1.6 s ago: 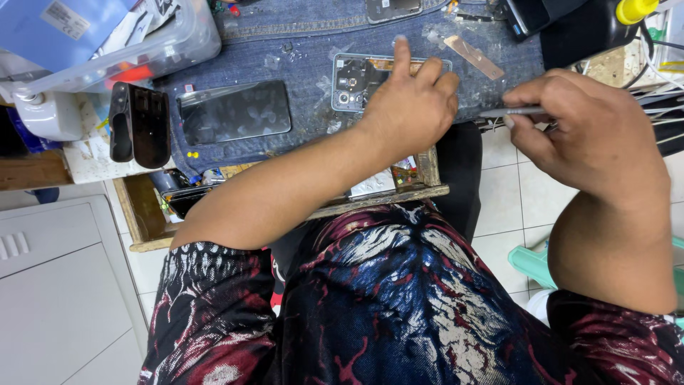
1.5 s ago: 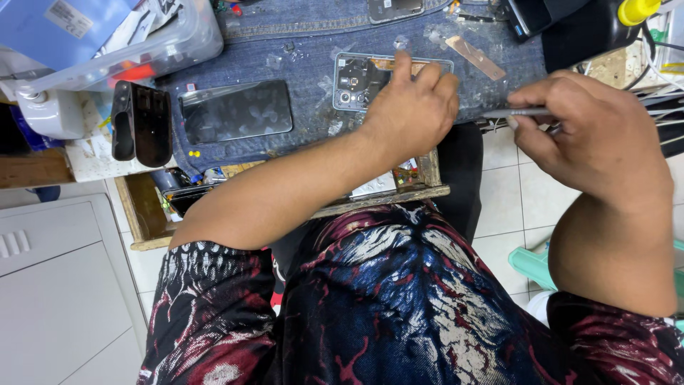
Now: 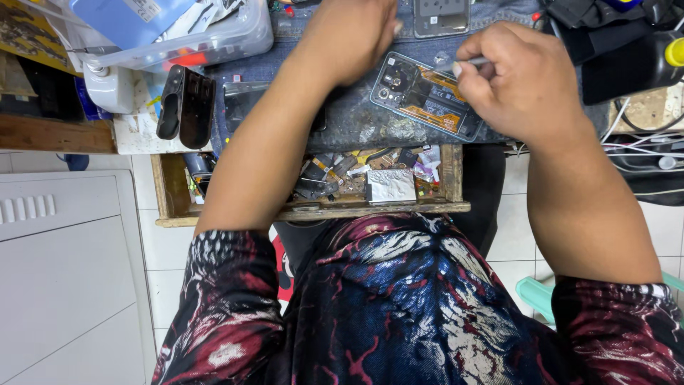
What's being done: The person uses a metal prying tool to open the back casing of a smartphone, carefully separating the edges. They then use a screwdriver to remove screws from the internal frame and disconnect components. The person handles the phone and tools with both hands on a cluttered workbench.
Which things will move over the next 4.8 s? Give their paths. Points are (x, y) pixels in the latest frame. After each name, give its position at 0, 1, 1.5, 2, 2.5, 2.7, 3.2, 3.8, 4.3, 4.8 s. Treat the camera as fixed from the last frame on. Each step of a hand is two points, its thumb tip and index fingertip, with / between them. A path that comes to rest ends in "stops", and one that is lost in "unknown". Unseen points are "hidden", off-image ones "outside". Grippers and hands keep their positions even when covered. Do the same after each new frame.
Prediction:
opened smartphone with exposed internals: (427, 97) (443, 100) (434, 92) (435, 92) (435, 94) (435, 93) (433, 94) (432, 93) (432, 96) (432, 100)
slim gray precision screwdriver: (466, 65) (445, 44) (444, 33) (451, 28) (449, 33) (450, 33) (448, 31) (446, 29) (433, 49) (419, 63)
left hand: (396, 36)/(388, 20) (407, 119)/(413, 53) (402, 114)/(407, 46) (403, 84)/(408, 51) (397, 73)/(409, 58) (398, 71)/(411, 56) (395, 70)/(410, 55) (394, 75)/(407, 53) (391, 110)/(414, 65) (387, 123)/(403, 74)
right hand: (464, 68)/(470, 60) (440, 51)/(436, 18) (427, 45)/(435, 18) (439, 38)/(444, 17) (437, 42)/(443, 24) (439, 41)/(441, 23) (418, 45)/(423, 20) (435, 42)/(435, 20) (428, 55)/(431, 36) (417, 68)/(413, 44)

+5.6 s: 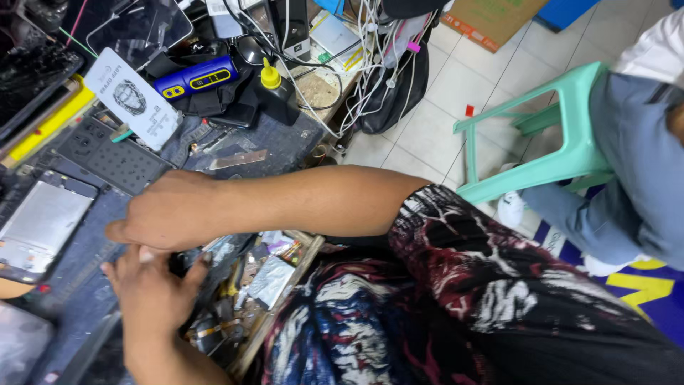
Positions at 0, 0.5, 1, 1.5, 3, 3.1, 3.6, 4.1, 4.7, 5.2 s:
opened smartphone with exposed internals: (208, 248) (203, 231) (193, 232) (199, 224) (189, 231) (189, 231) (201, 228) (204, 234) stops
slim gray precision screwdriver: (174, 214) (173, 207) (170, 213) (179, 190) (205, 187) (206, 204) (190, 221) (155, 250) (171, 245) (171, 242)
left hand: (207, 261)/(175, 233) (223, 247)/(167, 214) (221, 250)/(165, 217) (179, 222)/(185, 213) (113, 190)/(111, 192) (147, 244)/(122, 213) (201, 263)/(161, 221) stops
right hand: (156, 246)/(129, 231) (175, 221)/(163, 208) (172, 216)/(154, 211) (189, 190)/(177, 186) (207, 194)/(210, 184) (206, 209)/(208, 201) (192, 226)/(198, 216) (172, 254)/(159, 240) (175, 250)/(152, 243) (173, 255)/(156, 240)

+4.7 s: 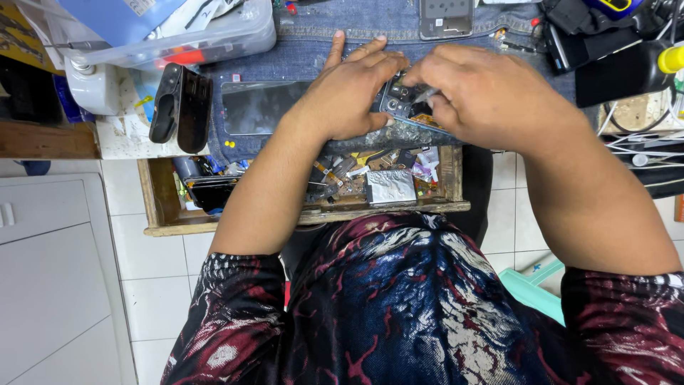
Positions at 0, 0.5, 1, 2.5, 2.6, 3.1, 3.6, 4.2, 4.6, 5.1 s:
opened smartphone with exposed internals: (433, 109) (432, 111) (433, 108) (423, 98) (424, 97) (424, 94) (422, 89) (420, 88) (421, 89) (415, 84)
slim gray precision screwdriver: (425, 95) (430, 93) (439, 84) (413, 98) (412, 96) (410, 85) (415, 77) (417, 76) (425, 67) (411, 73)
left hand: (383, 123)/(404, 61) (383, 123)/(406, 63) (383, 124)/(409, 67) (380, 116)/(404, 65) (379, 116)/(403, 65) (377, 113)/(400, 59) (376, 108)/(397, 57) (378, 111)/(395, 70) (382, 108)/(393, 91) (366, 106)/(381, 72)
right hand: (423, 102)/(417, 77) (419, 104)/(422, 79) (439, 93)/(437, 77) (414, 109)/(414, 88) (408, 106)/(405, 83) (411, 101)/(407, 78) (407, 95)/(409, 69) (407, 87)/(409, 67) (420, 79)/(421, 59) (398, 83)/(407, 69)

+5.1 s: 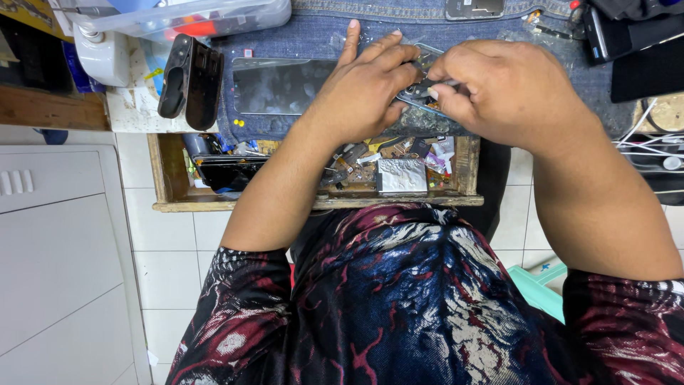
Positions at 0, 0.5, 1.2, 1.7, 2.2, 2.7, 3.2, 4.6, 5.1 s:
slim gray precision screwdriver: (449, 83) (440, 81) (428, 78) (429, 85) (437, 79) (430, 71) (425, 74) (415, 75) (411, 75)
left hand: (396, 108)/(414, 75) (396, 109)/(410, 57) (397, 107)/(410, 60) (397, 107)/(409, 61) (396, 106)/(408, 61) (397, 106)/(406, 61) (397, 107)/(407, 63) (386, 112)/(388, 86) (388, 110)/(394, 83)
right hand: (434, 93)/(445, 79) (415, 93)/(421, 80) (423, 94)/(424, 69) (424, 97)/(428, 72) (430, 85)/(429, 70) (420, 81)/(424, 65) (418, 84)/(426, 72) (417, 89)/(408, 66) (412, 84)/(407, 64)

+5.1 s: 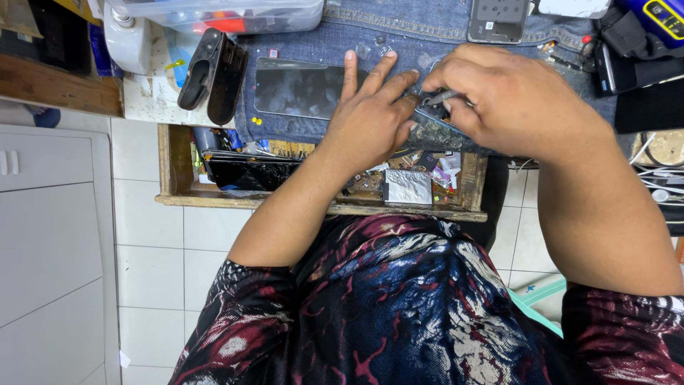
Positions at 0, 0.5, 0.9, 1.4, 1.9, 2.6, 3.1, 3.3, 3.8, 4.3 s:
slim gray precision screwdriver: (441, 97) (452, 91) (458, 75) (458, 75) (447, 78) (453, 81) (456, 80) (459, 75) (467, 77) (474, 78)
right hand: (441, 105)/(439, 87) (442, 100)/(448, 84) (448, 87)/(453, 70) (447, 87)/(452, 68) (445, 84)/(439, 64) (445, 92)/(443, 72) (445, 91)/(446, 72) (442, 89)/(450, 66) (453, 89)/(462, 75) (461, 86)/(470, 73)

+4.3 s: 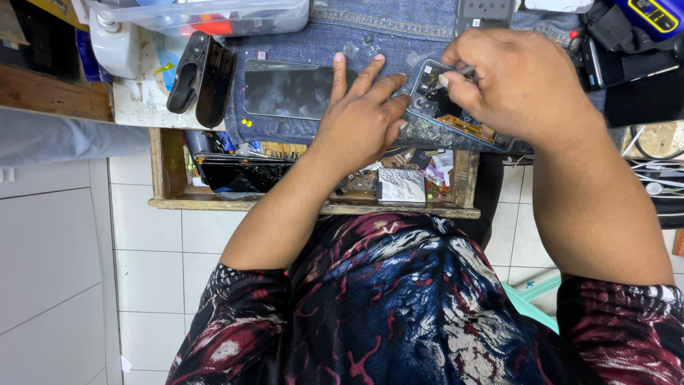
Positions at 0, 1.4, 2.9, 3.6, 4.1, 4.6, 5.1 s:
slim gray precision screwdriver: (462, 72) (455, 72) (446, 63) (458, 54) (458, 49) (466, 45) (459, 41)
right hand: (449, 80)/(457, 66) (448, 83)/(446, 64) (445, 65)/(440, 53) (452, 63)/(447, 42) (442, 62)/(453, 42) (458, 47)/(465, 38) (449, 50)/(453, 24)

